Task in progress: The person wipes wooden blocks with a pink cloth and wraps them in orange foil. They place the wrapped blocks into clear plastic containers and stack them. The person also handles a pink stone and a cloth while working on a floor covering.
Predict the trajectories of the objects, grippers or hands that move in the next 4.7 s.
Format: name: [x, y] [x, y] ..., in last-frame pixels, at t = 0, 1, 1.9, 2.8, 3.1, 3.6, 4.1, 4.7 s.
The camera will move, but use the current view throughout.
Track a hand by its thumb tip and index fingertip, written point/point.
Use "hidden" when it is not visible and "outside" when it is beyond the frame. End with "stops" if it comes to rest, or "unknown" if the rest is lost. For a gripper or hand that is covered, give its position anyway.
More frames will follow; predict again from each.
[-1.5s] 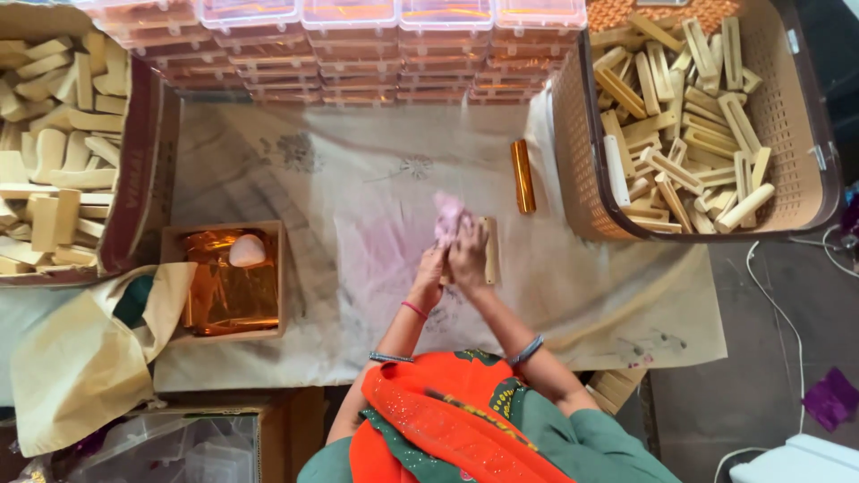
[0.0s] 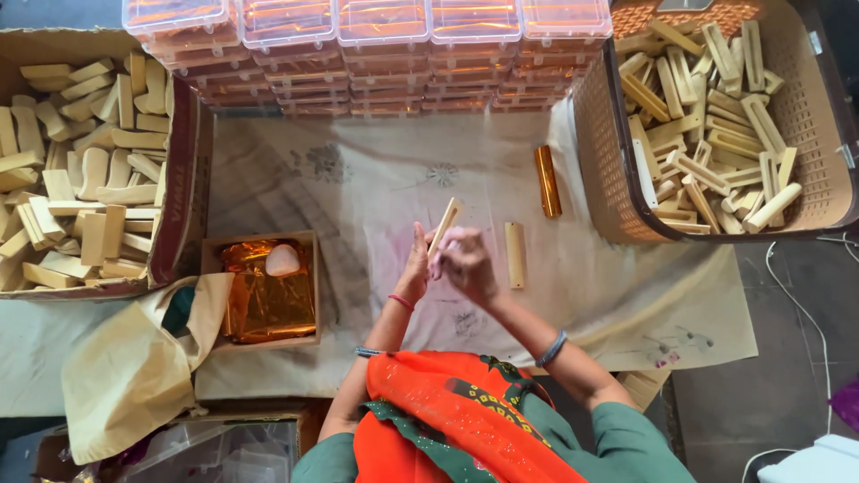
pink cloth: [450, 255] [429, 180] [412, 220] [420, 246] [427, 214] [435, 205] [445, 248] [441, 238]
slotted wooden block: [442, 231] [433, 233] [424, 229] [411, 222] [429, 236] [431, 246] [430, 237] [423, 240]
left hand: [416, 221]/[450, 227] [407, 218]/[443, 219] [404, 221]/[428, 222] [383, 220]/[422, 221] [395, 224]/[438, 216] [419, 233]/[438, 249] [416, 230]/[424, 229] [417, 231]/[430, 245]
right hand: [448, 254]/[446, 242] [440, 202]/[432, 180] [425, 246]/[422, 220] [425, 276]/[423, 258] [428, 244]/[425, 227] [434, 220]/[431, 206] [433, 224]/[435, 216] [431, 243]/[434, 238]

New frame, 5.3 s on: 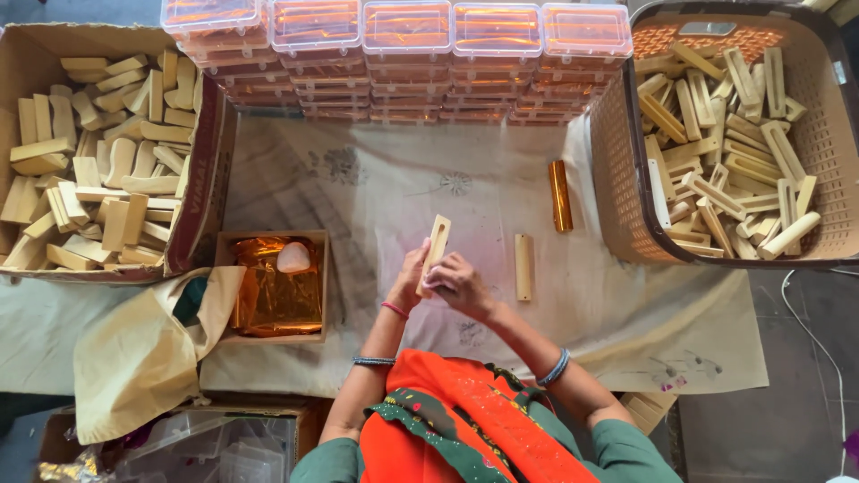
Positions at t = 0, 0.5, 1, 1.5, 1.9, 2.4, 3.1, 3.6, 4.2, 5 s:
pink cloth: [440, 284] [440, 293] [442, 261] [418, 265] [414, 220] [412, 248] [494, 204] [491, 236] [487, 243] [460, 248]
slotted wooden block: [434, 255] [434, 235] [431, 235] [429, 229] [427, 237] [443, 236] [396, 256] [401, 267] [399, 267] [370, 269]
left hand: [426, 238]/[444, 247] [427, 229]/[438, 242] [425, 225]/[436, 239] [412, 221]/[434, 234] [415, 225]/[434, 220] [421, 230]/[442, 226] [394, 252]/[405, 244] [403, 259]/[407, 251] [393, 257]/[403, 253] [365, 260]/[371, 254]
right hand: [432, 282]/[433, 277] [432, 270]/[435, 264] [439, 270]/[434, 251] [432, 277]/[429, 261] [429, 235]/[427, 212] [433, 265]/[427, 244] [516, 185]/[502, 175] [489, 232]/[494, 216] [515, 242]/[521, 237] [486, 224]/[482, 217]

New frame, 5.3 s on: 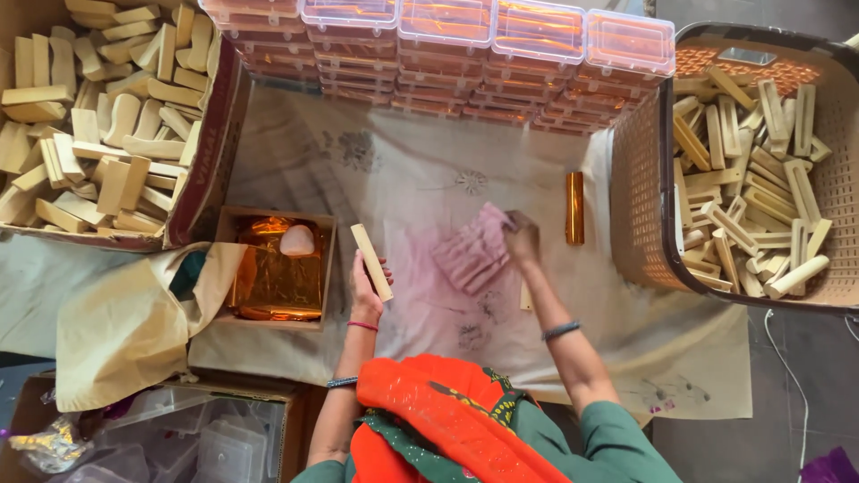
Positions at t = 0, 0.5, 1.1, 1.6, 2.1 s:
pink cloth: [474, 251] [459, 261] [448, 261] [427, 248] [446, 234]
slotted wooden block: [372, 262] [397, 261] [403, 261] [425, 254] [437, 249]
left hand: [359, 252]/[374, 248] [386, 253]/[410, 259] [393, 252]/[413, 256] [416, 255]/[433, 248] [414, 236]/[448, 238]
right hand: [502, 222]/[504, 212] [470, 247]/[490, 228] [462, 260]/[479, 236] [424, 285]/[425, 258] [442, 255]/[450, 231]

